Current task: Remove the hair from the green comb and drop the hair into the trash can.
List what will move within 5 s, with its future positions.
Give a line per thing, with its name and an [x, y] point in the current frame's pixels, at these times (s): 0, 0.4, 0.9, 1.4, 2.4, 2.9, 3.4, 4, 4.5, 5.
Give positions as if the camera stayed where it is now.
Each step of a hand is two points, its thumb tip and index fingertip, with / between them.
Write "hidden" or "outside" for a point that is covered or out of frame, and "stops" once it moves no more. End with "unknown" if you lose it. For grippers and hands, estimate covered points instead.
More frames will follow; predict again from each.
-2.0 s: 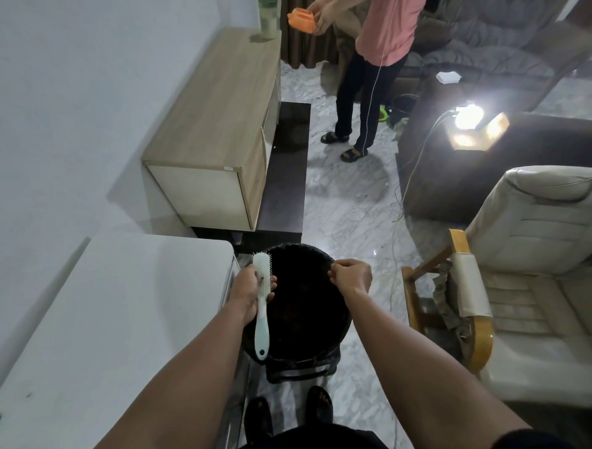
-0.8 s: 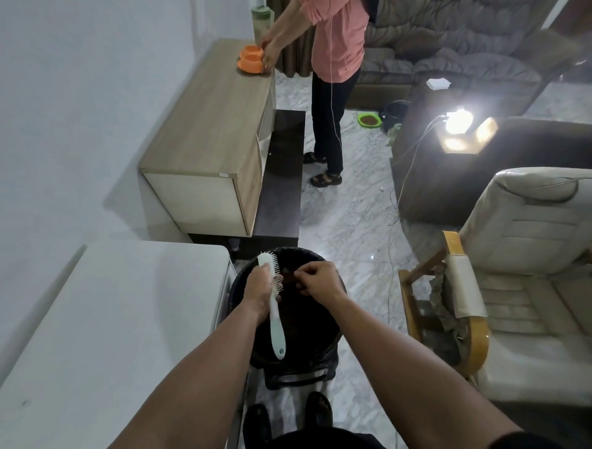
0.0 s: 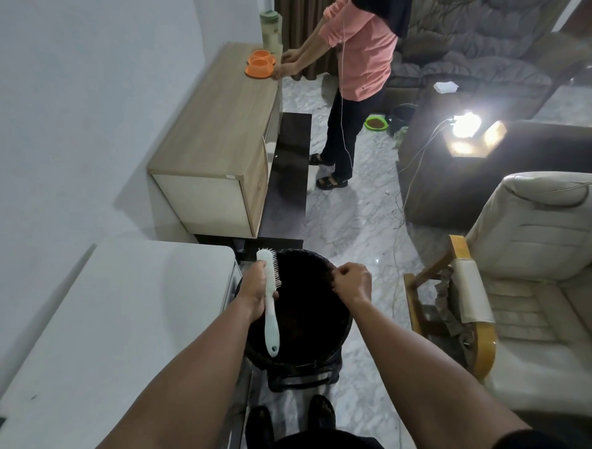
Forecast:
pale green comb: [269, 299] [272, 301] [282, 299] [287, 294] [272, 297] [283, 293] [277, 290] [278, 291] [279, 297] [284, 302]
left hand: [266, 266]/[277, 269] [272, 267]/[277, 268] [301, 291]/[302, 290] [298, 300]/[281, 266] [275, 267]/[282, 273] [281, 266]/[282, 271] [273, 266]/[278, 268] [274, 262]/[287, 270] [283, 274]/[298, 281] [293, 271]/[300, 284]
right hand: [337, 277]/[331, 282] [318, 293]/[322, 279] [293, 273]/[294, 272] [291, 274]/[294, 274] [329, 272]/[325, 277] [283, 281]/[284, 281] [313, 268]/[312, 283] [317, 273]/[315, 291] [308, 274]/[308, 280] [300, 264]/[299, 266]

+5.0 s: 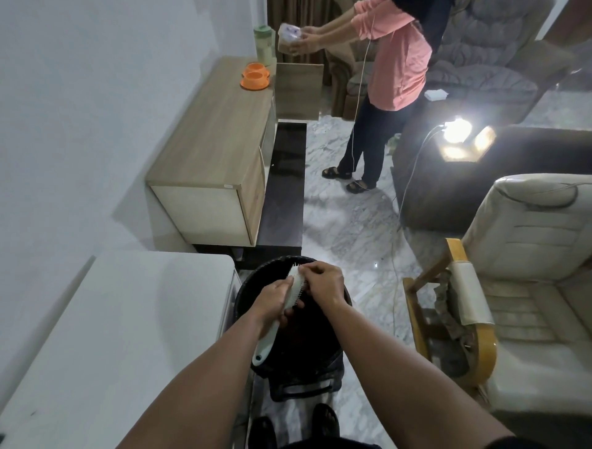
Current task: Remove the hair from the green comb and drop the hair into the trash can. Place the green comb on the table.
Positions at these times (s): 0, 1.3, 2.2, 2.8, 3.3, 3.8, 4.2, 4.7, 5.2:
pale green comb: [284, 308] [274, 300] [266, 307] [278, 302] [283, 303] [304, 276] [263, 269] [120, 372] outside
left hand: [292, 277]/[299, 290] [274, 276]/[286, 278] [271, 283]/[278, 281] [287, 296]/[283, 299] [294, 281]/[296, 290] [308, 287]/[308, 281] [271, 279]/[269, 273] [125, 403]/[133, 379] outside
right hand: [299, 271]/[298, 272] [318, 284]/[314, 286] [325, 283]/[319, 282] [332, 274]/[328, 278] [320, 273]/[313, 274] [315, 229]/[317, 236] [259, 227]/[259, 221] [96, 316]/[109, 299] outside

